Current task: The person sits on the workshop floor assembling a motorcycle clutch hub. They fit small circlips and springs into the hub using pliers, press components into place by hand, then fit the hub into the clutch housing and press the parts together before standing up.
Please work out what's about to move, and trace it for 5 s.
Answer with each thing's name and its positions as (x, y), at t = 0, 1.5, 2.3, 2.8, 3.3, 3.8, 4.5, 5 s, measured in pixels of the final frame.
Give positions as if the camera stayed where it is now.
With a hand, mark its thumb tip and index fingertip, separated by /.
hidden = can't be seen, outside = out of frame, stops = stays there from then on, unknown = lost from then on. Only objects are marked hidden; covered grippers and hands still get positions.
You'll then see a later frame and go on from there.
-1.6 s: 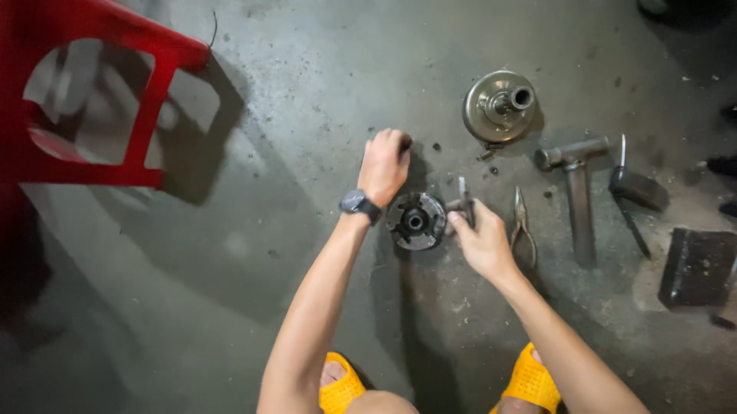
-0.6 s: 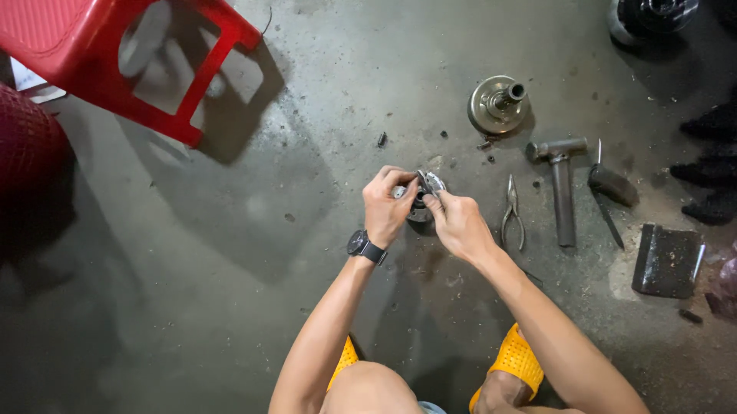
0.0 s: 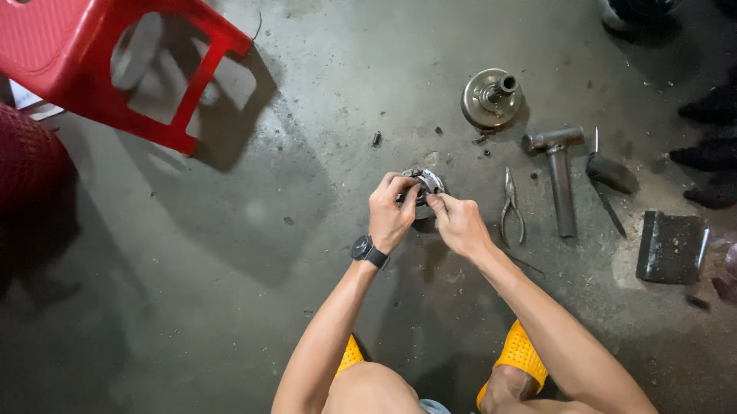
round clutch hub with shoes: (419, 194) (426, 209) (432, 208) (436, 206) (436, 208) (435, 209) (431, 205) (423, 198)
short-jaw pliers: (432, 184) (460, 178) (448, 192) (450, 186) (452, 187) (446, 184) (447, 185) (538, 192)
left hand: (415, 186)/(414, 181) (420, 173)/(421, 171) (418, 182)/(421, 171) (419, 183)/(420, 169) (419, 184)/(420, 170) (419, 183)/(422, 171) (419, 184)/(421, 172) (435, 226)/(407, 170)
right hand: (431, 195)/(438, 208) (456, 181)/(454, 195) (442, 176)/(445, 193) (438, 169)/(448, 186) (440, 171)/(449, 188) (435, 175)/(455, 188) (437, 177)/(454, 194) (538, 204)/(546, 189)

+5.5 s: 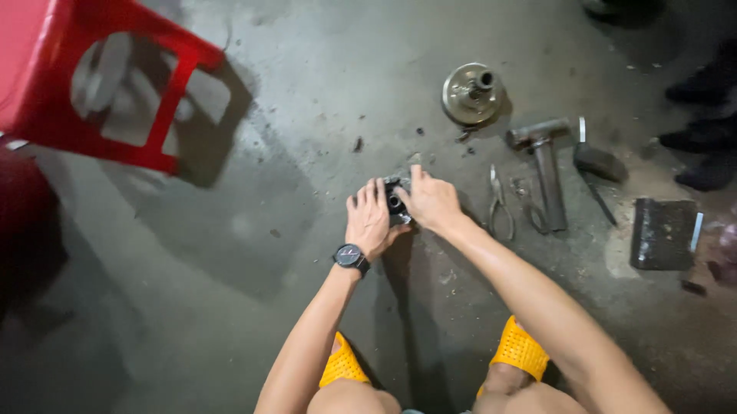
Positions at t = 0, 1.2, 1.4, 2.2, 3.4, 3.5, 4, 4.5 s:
left hand: (410, 230)/(379, 179) (405, 227)/(377, 180) (405, 228)/(378, 179) (404, 231)/(378, 178) (405, 224)/(404, 167) (405, 222)/(403, 168) (403, 229)/(371, 180) (406, 227)/(374, 180)
right hand: (398, 191)/(418, 171) (418, 184)/(420, 174) (408, 191)/(409, 181) (435, 189)/(437, 177) (435, 210)/(434, 206) (437, 203)/(435, 195) (421, 167)/(427, 160) (426, 178)/(446, 167)

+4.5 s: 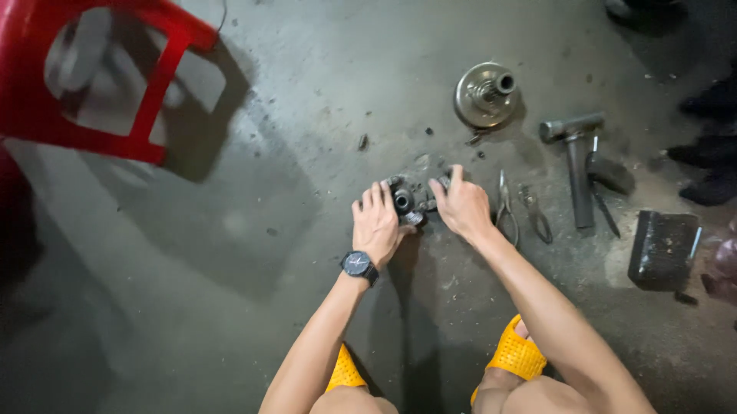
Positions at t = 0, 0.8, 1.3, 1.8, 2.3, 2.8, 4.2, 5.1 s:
small black rubber damper: (428, 131) (428, 131) (428, 131) (428, 131) (428, 131) (428, 131) (446, 180) (451, 179)
left hand: (413, 231)/(382, 180) (392, 219)/(383, 181) (410, 227)/(382, 180) (413, 229)/(383, 181) (406, 226)/(384, 179) (404, 235)/(385, 182) (414, 229)/(380, 186) (414, 221)/(387, 177)
right hand: (436, 179)/(457, 168) (412, 189)/(412, 179) (412, 187)/(417, 178) (414, 196)/(416, 187) (439, 175)/(443, 163) (429, 178)/(427, 171) (442, 185)/(444, 176) (427, 178)/(451, 170)

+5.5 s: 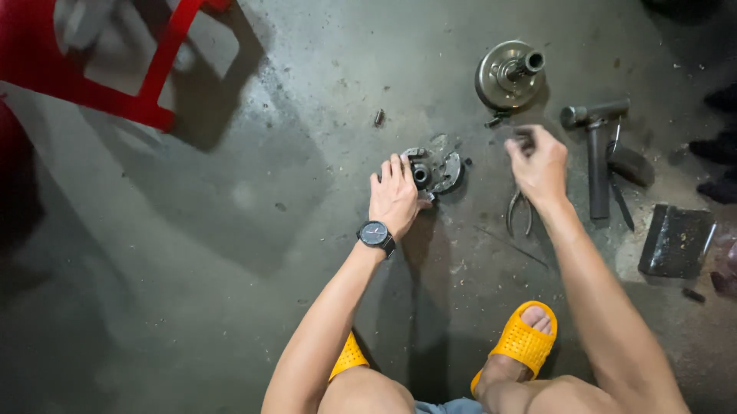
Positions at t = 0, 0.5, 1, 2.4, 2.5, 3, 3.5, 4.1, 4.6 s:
small coil spring: (378, 117) (378, 117) (378, 117) (378, 117) (378, 117) (380, 116) (440, 185) hidden hidden
left hand: (428, 206)/(402, 156) (423, 202)/(399, 154) (408, 193)/(401, 155) (413, 207)/(397, 154) (393, 192)/(380, 153) (381, 122)/(377, 113) (431, 187)/(429, 184) (434, 190)/(431, 184) (426, 193)/(424, 192)
right hand: (507, 143)/(515, 130) (458, 158)/(459, 147) (438, 171)/(436, 159) (459, 172)/(453, 149) (474, 172)/(471, 152) (492, 226)/(487, 214) (452, 191)/(448, 180) (476, 195)/(471, 188) (466, 186)/(463, 179)

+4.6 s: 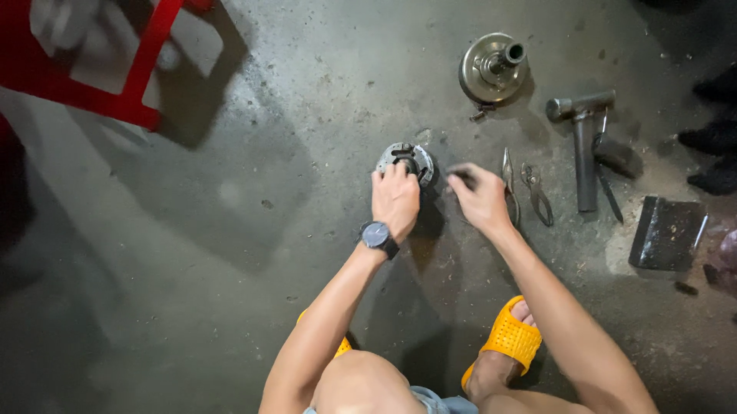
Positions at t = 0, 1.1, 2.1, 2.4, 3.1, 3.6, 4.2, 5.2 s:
small coil spring: hidden (413, 180) hidden hidden hidden (391, 167) hidden hidden
small coil spring: (478, 116) (478, 116) (478, 116) (478, 116) (490, 106) (438, 186) (413, 177) hidden
left hand: (412, 187)/(410, 186) (412, 192)/(417, 172) (421, 174)/(418, 173) (413, 178)/(409, 175) (413, 204)/(400, 146) (425, 196)/(430, 176) (417, 184)/(414, 177) (417, 179)/(414, 178)
right hand: (451, 179)/(449, 172) (456, 171)/(448, 165) (461, 183)/(459, 184) (452, 159)/(450, 161) (490, 116)/(501, 106) (448, 190)/(445, 194) (452, 196)/(448, 198) (451, 188)/(449, 188)

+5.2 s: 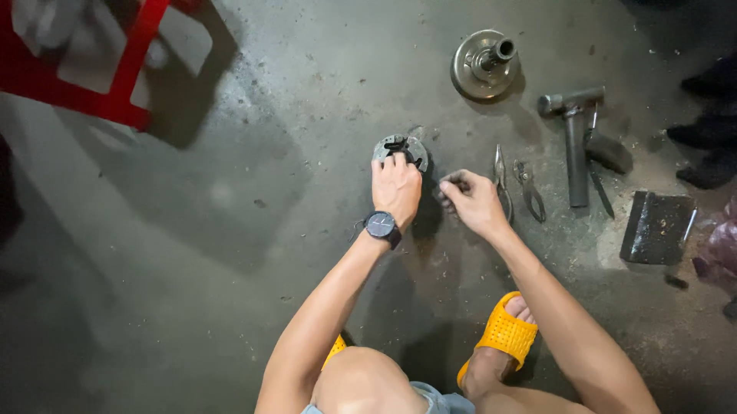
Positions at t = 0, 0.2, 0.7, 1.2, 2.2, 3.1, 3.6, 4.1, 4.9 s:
round clutch hub with shoes: (401, 159) (401, 159) (401, 163) (414, 184) (413, 181) (413, 181) (407, 184) (411, 185) (418, 185)
thin metal hook rod: (494, 236) (494, 236) (494, 236) (469, 224) (424, 202) (416, 202) hidden hidden hidden
left hand: (411, 176)/(408, 176) (400, 174)/(396, 168) (413, 192)/(389, 135) (415, 218)/(408, 154) (397, 195)/(384, 165) (397, 192)/(386, 173) (394, 190)/(384, 177) (404, 192)/(387, 162) (405, 215)/(396, 190)
right hand: (444, 184)/(442, 185) (446, 182)/(445, 183) (528, 189)/(530, 184) (468, 232)/(478, 215) (429, 207)/(433, 206) (420, 204)/(416, 210) (412, 197)/(418, 191) (450, 164)/(450, 162) (437, 182)/(443, 179)

